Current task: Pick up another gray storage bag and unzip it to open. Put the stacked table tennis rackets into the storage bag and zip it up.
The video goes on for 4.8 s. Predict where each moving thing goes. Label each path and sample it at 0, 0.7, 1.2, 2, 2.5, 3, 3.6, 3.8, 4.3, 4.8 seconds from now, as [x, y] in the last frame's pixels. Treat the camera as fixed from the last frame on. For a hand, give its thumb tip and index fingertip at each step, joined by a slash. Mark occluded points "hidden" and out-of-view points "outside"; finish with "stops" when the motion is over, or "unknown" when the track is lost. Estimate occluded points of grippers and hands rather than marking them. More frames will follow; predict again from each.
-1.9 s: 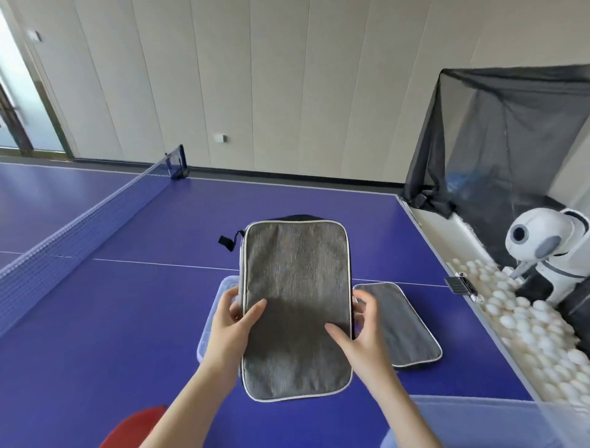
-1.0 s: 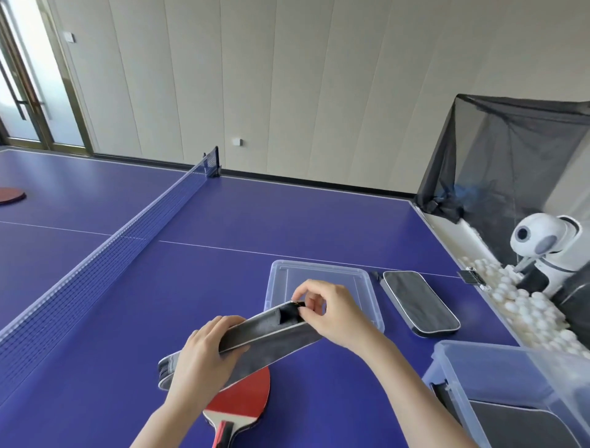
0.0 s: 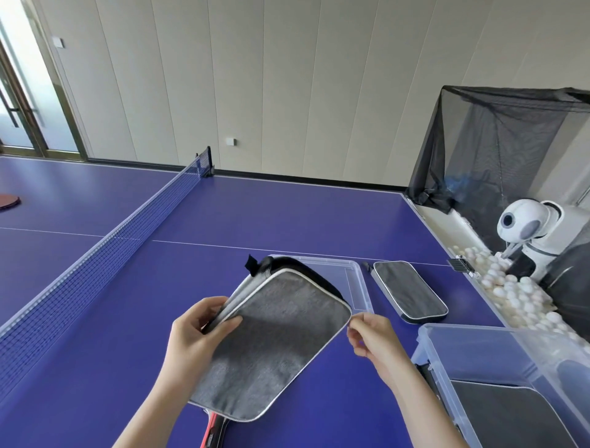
gray zippered racket bag with white piping: [269, 340] [259, 276] [259, 280] [263, 303] [278, 383] [315, 413] [324, 438] outside outside [327, 442]
left hand: [241, 321]/[238, 306] [220, 274]/[218, 269] [227, 282]/[227, 282] [238, 304]/[235, 312] [243, 362]/[244, 363] [327, 396]/[308, 379] [246, 427]/[249, 398] [245, 443]/[246, 412] [288, 439]/[274, 408] outside/[289, 423]
right hand: [350, 327]/[349, 332] [323, 353]/[320, 355] [322, 340]/[321, 356] [266, 378]/[268, 402] [335, 362]/[325, 361] [334, 400]/[319, 405] [396, 410]/[402, 435] [409, 423]/[407, 438] outside/[383, 429] outside

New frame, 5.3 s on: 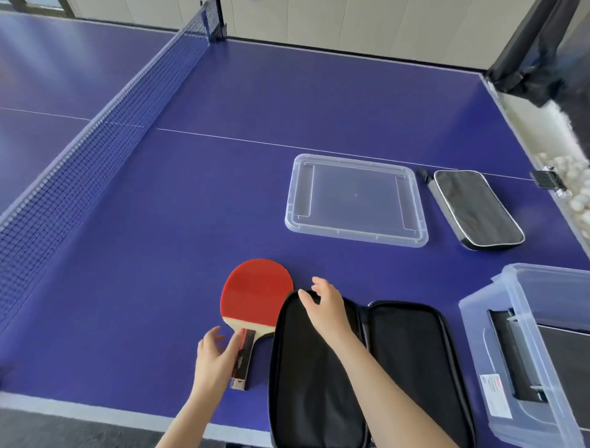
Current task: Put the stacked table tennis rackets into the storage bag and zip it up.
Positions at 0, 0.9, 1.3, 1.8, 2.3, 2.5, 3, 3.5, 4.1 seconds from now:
stacked red table tennis rackets: [254, 309] [233, 287] [224, 278] [356, 341] [420, 370] [420, 369] [418, 362] stops
left hand: [243, 329]/[219, 326] [219, 264]/[209, 256] [207, 253]/[194, 244] [340, 311]/[321, 301] [399, 344]/[375, 334] [399, 342]/[376, 334] [397, 339]/[373, 330] [307, 348]/[279, 331] [306, 345]/[297, 332]
right hand: [301, 289]/[312, 276] [256, 263]/[273, 259] [251, 250]/[269, 243] [387, 313]/[399, 311] [441, 338]/[449, 334] [441, 336]/[447, 335] [435, 334]/[443, 331] [446, 370]/[458, 359] [416, 376]/[430, 367]

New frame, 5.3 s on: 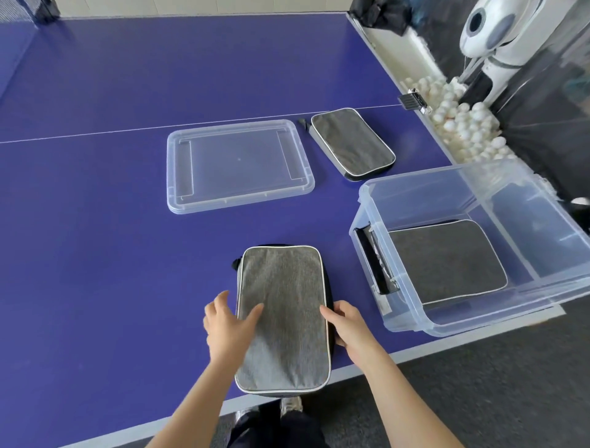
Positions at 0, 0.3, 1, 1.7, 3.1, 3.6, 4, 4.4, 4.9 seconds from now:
gray zippered racket bag with white piping: [283, 319] [283, 317] [249, 296] [129, 212] [93, 192] [146, 267] [175, 292] [185, 305] [183, 310]
left hand: [260, 304]/[228, 292] [263, 301]/[237, 299] [224, 284]/[204, 272] [115, 220]/[106, 238] [99, 200]/[77, 217] [144, 273]/[126, 286] [165, 295]/[149, 301] [173, 309]/[153, 318] [209, 338]/[180, 347]
right hand: [320, 306]/[320, 312] [320, 307]/[320, 309] [292, 268]/[296, 264] [146, 308]/[155, 304] [234, 222]/[247, 250] [251, 281]/[259, 303] [252, 322]/[264, 342] [253, 345]/[262, 361] [245, 354]/[253, 372]

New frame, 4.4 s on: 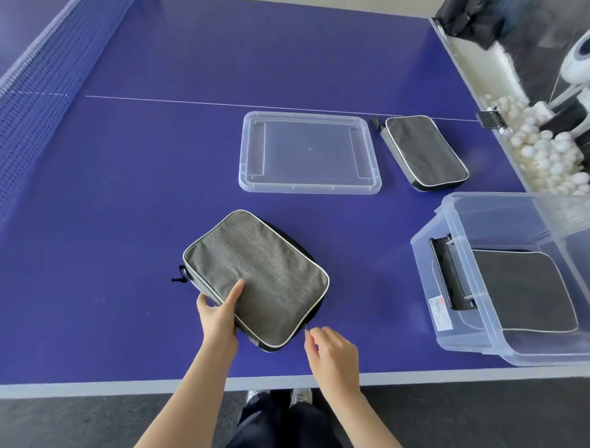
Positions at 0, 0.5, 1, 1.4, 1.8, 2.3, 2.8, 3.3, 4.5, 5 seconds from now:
gray zippered racket bag with white piping: [256, 278] [253, 282] [249, 281] [251, 279] [253, 277] [253, 276] [254, 283] [258, 286] [252, 253] [242, 204]
left hand: [244, 279]/[219, 284] [273, 314]/[240, 316] [266, 315]/[229, 317] [302, 313]/[293, 280] [302, 312]/[300, 283] [302, 313]/[299, 287] [285, 279]/[262, 255] [277, 270]/[238, 251] [212, 231]/[206, 234] [239, 200]/[215, 196]
right hand: [311, 329]/[317, 347] [302, 337]/[307, 355] [307, 331]/[315, 352] [308, 333]/[311, 347] [305, 337]/[310, 343] [329, 278]/[334, 290] [307, 261]/[307, 265] [300, 247]/[294, 248] [274, 188]/[269, 186] [271, 140]/[269, 141]

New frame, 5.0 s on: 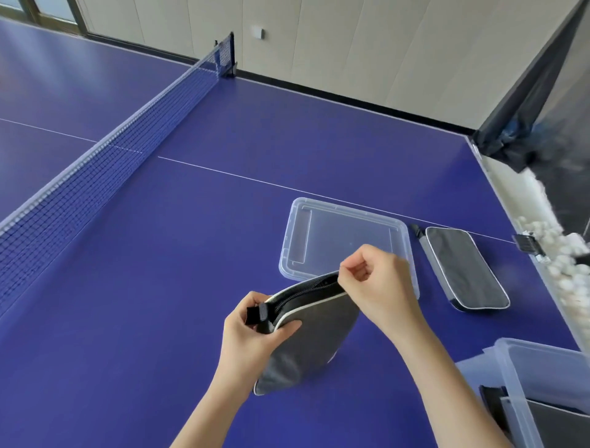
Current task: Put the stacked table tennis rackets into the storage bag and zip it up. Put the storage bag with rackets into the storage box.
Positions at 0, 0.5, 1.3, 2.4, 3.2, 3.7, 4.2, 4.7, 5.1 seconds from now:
gray zippered racket bag with white piping: [306, 333] [308, 332] [283, 333] outside outside outside outside outside outside
left hand: [303, 326]/[279, 314] [285, 334]/[277, 328] [263, 361]/[257, 340] outside outside outside outside/[540, 408] outside/[510, 408] outside/[497, 406]
right hand: [345, 271]/[344, 274] [266, 312]/[266, 315] [310, 345]/[318, 312] outside outside outside outside outside outside

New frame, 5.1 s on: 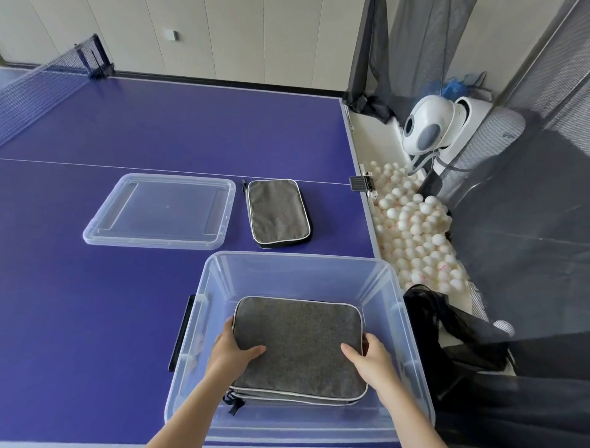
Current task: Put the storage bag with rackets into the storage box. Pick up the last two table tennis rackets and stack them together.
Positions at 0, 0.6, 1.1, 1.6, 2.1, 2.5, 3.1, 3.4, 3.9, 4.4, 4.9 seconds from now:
left hand: [264, 344]/[233, 315] [215, 320]/[195, 296] outside outside outside unknown
right hand: [342, 345]/[352, 340] [249, 296]/[261, 268] outside outside outside unknown

